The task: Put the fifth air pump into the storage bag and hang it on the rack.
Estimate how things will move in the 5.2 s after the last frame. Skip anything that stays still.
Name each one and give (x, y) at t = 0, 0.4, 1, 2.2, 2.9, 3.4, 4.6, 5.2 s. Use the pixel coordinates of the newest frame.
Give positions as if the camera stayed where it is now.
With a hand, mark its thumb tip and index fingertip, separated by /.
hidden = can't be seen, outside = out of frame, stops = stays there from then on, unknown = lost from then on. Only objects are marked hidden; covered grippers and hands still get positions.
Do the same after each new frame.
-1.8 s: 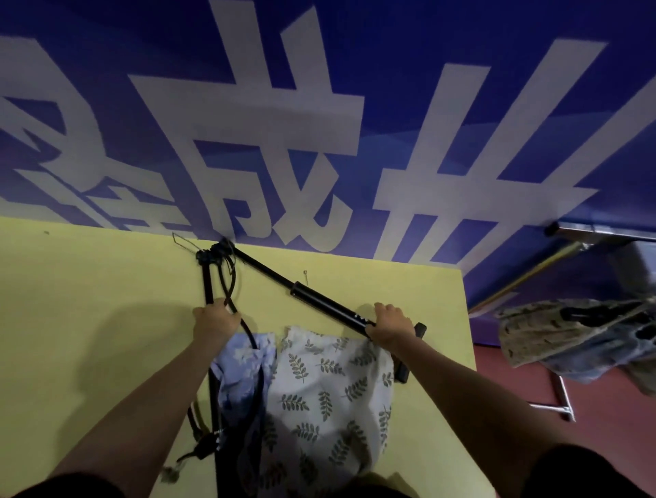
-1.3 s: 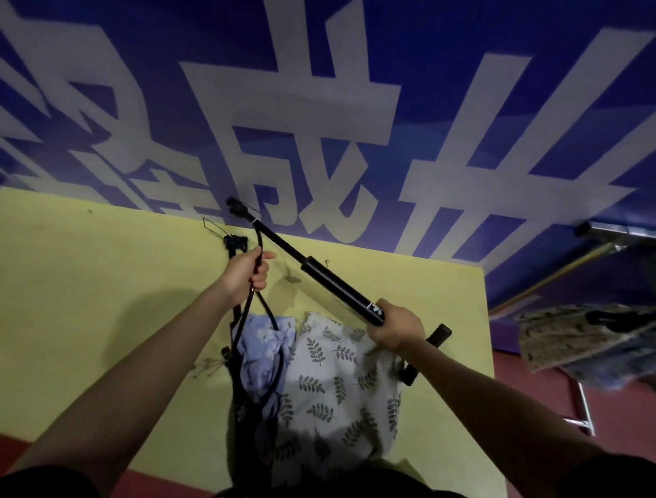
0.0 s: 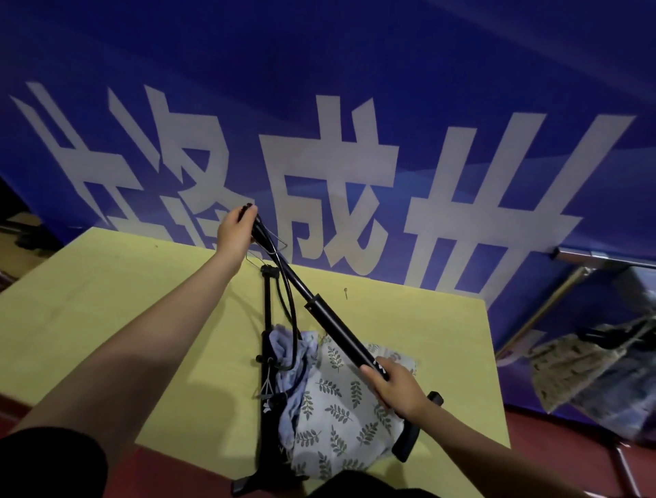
black hand air pump: (330, 320) (352, 309) (364, 317) (325, 290) (320, 281) (311, 264) (300, 285) (301, 296)
left hand: (251, 207)/(255, 212) (296, 208)/(301, 215) (322, 239)/(335, 237) (325, 258)/(327, 266) (316, 269)/(326, 278) (314, 249)/(320, 254) (304, 263)/(306, 271) (307, 275)/(308, 283)
right hand: (361, 367)/(362, 370) (373, 350)/(379, 363) (373, 342)/(382, 358) (385, 317)/(374, 332) (378, 308)/(400, 273) (365, 308)/(357, 304) (370, 324)/(382, 340) (372, 340)/(388, 351)

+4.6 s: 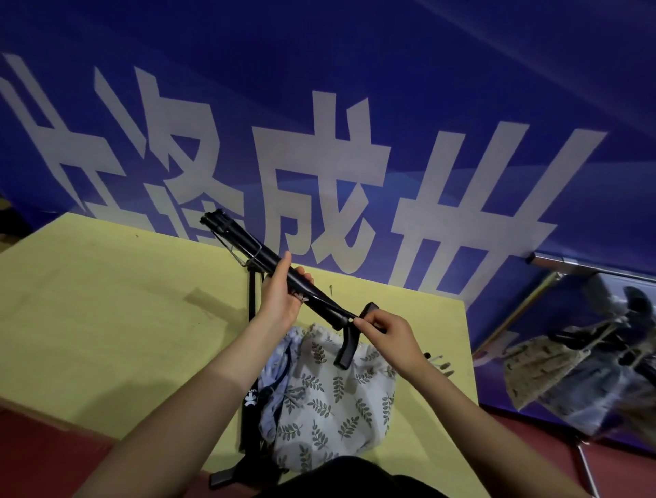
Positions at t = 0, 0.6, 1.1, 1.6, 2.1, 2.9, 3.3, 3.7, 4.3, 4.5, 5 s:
black hand air pump: (289, 277) (289, 289) (295, 290) (298, 292) (298, 294) (345, 318) (398, 345) (435, 363) (441, 329) (435, 307) (426, 300)
white leaf-print drawstring bag: (334, 400) (334, 400) (334, 400) (334, 400) (334, 400) (334, 400) (333, 401) (337, 401) (342, 392) (350, 341) (351, 254)
left hand: (293, 256)/(295, 265) (295, 269)/(297, 276) (300, 270)/(303, 275) (305, 275)/(309, 280) (302, 275)/(306, 281) (324, 306)/(344, 307) (326, 338)/(329, 346) (334, 329)/(332, 329) (345, 328)/(339, 337) (344, 272)/(348, 281) (377, 285)/(364, 290)
right hand: (356, 319)/(367, 334) (357, 334)/(372, 346) (355, 336)/(342, 345) (360, 332)/(356, 336) (364, 333)/(359, 338) (344, 342)/(346, 317) (392, 365)/(405, 362) (427, 361)/(443, 377) (430, 328)/(440, 337) (423, 306)/(430, 312) (416, 304)/(421, 304)

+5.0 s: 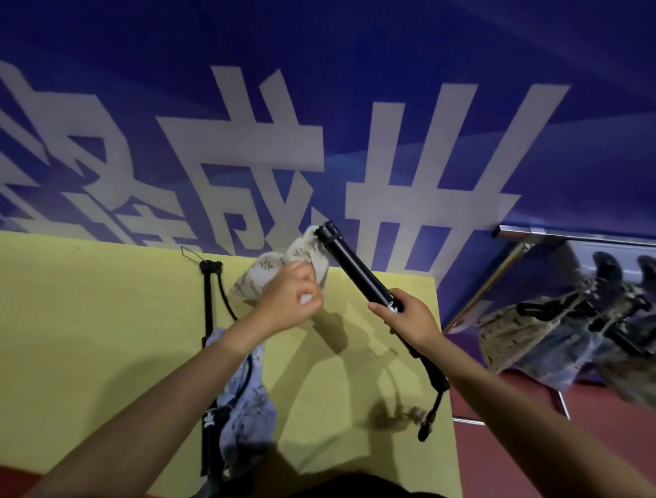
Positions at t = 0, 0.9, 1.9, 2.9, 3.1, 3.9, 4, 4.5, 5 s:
black hand air pump: (381, 298) (407, 376) (367, 359) (346, 319) (345, 316) (355, 315) (352, 317) (349, 310) (338, 310)
white leaf-print drawstring bag: (282, 267) (297, 356) (340, 363) (323, 388) (321, 386) (335, 365) (332, 367) (329, 367) (332, 371)
left hand: (322, 292)/(306, 302) (321, 399)/(311, 390) (322, 302)/(321, 305) (324, 314)/(336, 312) (322, 315)/(336, 314) (319, 251)/(329, 258) (340, 265)/(330, 268) (335, 270)/(330, 270) (318, 273)/(316, 277)
right hand: (370, 304)/(378, 301) (401, 384)/(406, 365) (377, 365)/(360, 348) (395, 257)/(410, 239) (390, 254)/(394, 243) (362, 293)/(359, 261) (358, 296)/(355, 260) (384, 273)/(373, 296) (385, 289)/(398, 305)

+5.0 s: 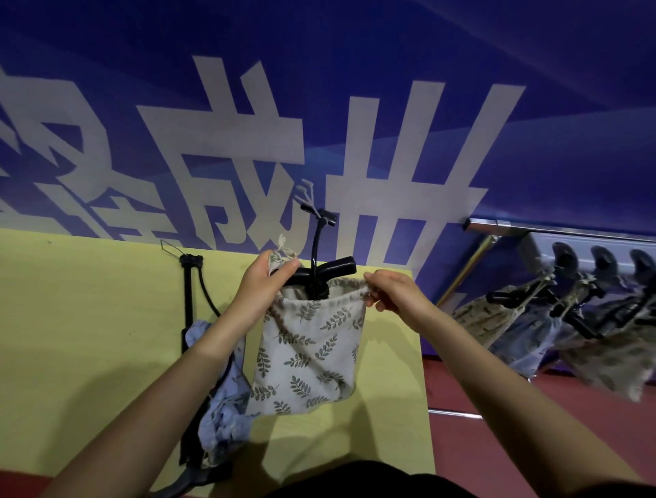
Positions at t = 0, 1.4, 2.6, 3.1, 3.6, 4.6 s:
black hand air pump: (317, 294) (333, 285) (345, 285) (345, 296) (366, 294) outside
white leaf-print drawstring bag: (310, 349) (325, 329) (343, 325) (343, 340) (370, 351) outside
left hand: (297, 258)/(295, 262) (320, 264)/(313, 264) (322, 226)/(335, 232) (323, 236)/(336, 225) (356, 244)/(368, 252) outside
right hand: (362, 274)/(374, 289) (360, 243)/(373, 252) (346, 257)/(380, 265) (367, 270)/(376, 284) (375, 240)/(384, 257) outside

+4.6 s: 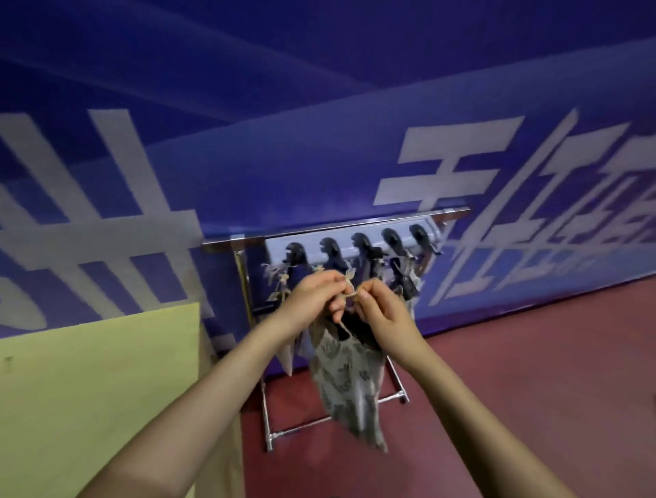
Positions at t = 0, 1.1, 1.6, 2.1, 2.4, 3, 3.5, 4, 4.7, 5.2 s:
black hand air pump: (354, 329) (430, 338) (378, 324) (359, 301) (356, 300) (355, 300) (362, 295) (362, 290) (367, 290) (353, 295)
white leaf-print drawstring bag: (348, 382) (405, 363) (369, 361) (351, 335) (348, 318) (351, 323) (354, 318) stops
left hand: (339, 283)/(344, 295) (414, 315)/(417, 324) (365, 291)/(372, 296) (343, 269)/(348, 273) (341, 270)/(348, 274) (339, 270)/(343, 276) (336, 279)/(344, 281) (336, 276)/(343, 280) (341, 276)/(340, 275) (323, 285)/(335, 288)
right hand: (354, 292)/(353, 305) (431, 319)/(433, 331) (384, 291)/(385, 302) (359, 268)/(360, 280) (359, 279)/(356, 282) (370, 292)/(378, 291) (379, 271)/(393, 261) (367, 258)/(370, 243) (360, 248)/(366, 235) (349, 249)/(343, 248)

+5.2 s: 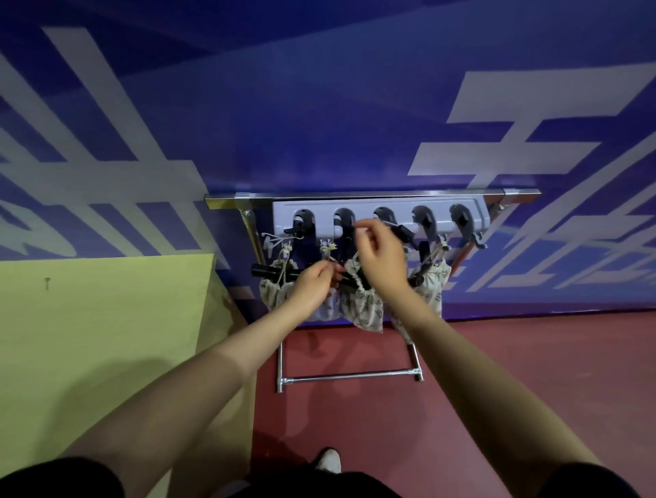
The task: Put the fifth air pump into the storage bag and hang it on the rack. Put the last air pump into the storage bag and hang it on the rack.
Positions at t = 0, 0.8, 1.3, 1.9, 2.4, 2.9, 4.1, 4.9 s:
black hand air pump: (354, 284) (333, 284) (333, 284) (333, 284) (333, 284) (333, 284) (333, 284) hidden
white leaf-print drawstring bag: (362, 306) (349, 314) (349, 314) (349, 314) (349, 314) (349, 314) (349, 314) hidden
left hand: (325, 265)/(338, 270) outside outside outside outside outside outside outside
right hand: (356, 231)/(350, 229) (1, 365)/outside outside (13, 355)/(17, 366) outside outside (69, 345)/(59, 348) outside

